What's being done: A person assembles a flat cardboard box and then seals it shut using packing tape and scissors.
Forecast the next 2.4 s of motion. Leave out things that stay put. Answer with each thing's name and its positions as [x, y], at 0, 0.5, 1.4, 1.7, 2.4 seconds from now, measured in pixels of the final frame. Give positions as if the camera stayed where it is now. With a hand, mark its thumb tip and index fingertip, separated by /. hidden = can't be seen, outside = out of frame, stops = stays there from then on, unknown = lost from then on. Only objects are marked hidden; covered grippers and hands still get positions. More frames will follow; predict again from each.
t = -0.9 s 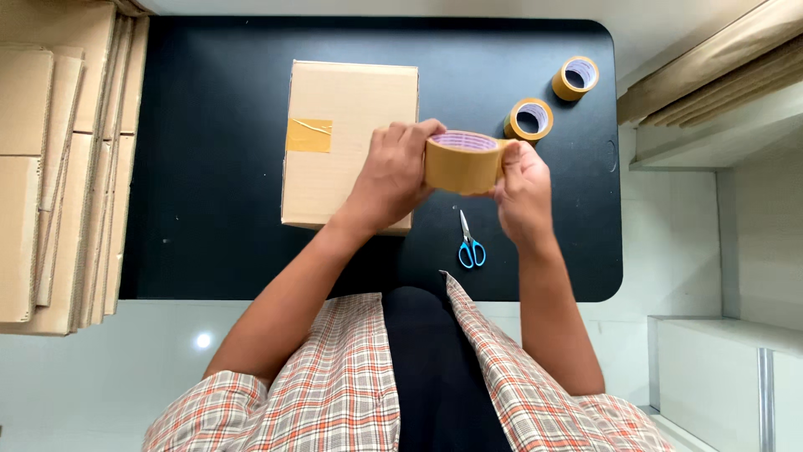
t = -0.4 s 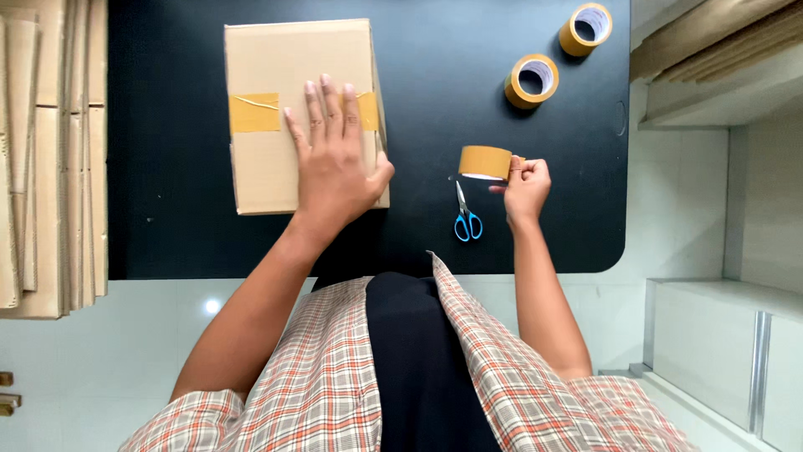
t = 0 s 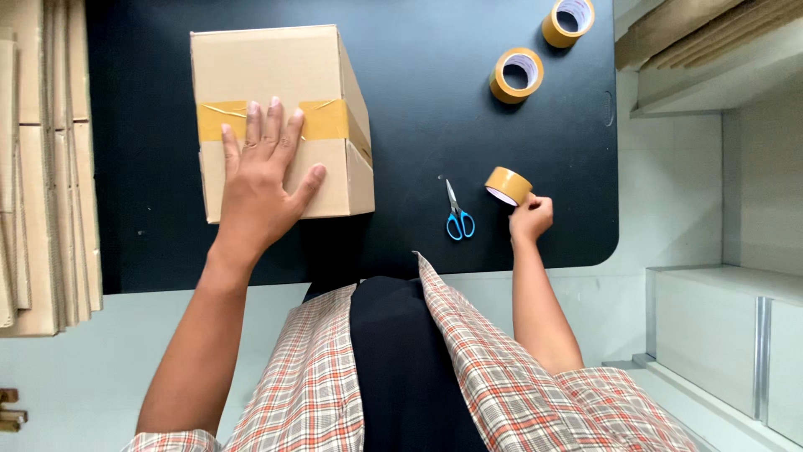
taped cardboard box: [281, 124] [284, 123] [220, 152] [240, 176] [244, 116]
brown packing tape roll: [508, 187] [506, 206] stops
left hand: [326, 171]/[300, 112] [307, 164]/[265, 111] [106, 185]/[100, 166] [143, 190]/[172, 183] [169, 165]/[164, 147]
right hand: [533, 194]/[536, 201] [542, 199]/[551, 208] [346, 165]/[351, 178] [347, 187]/[352, 178] [328, 170]/[355, 164]

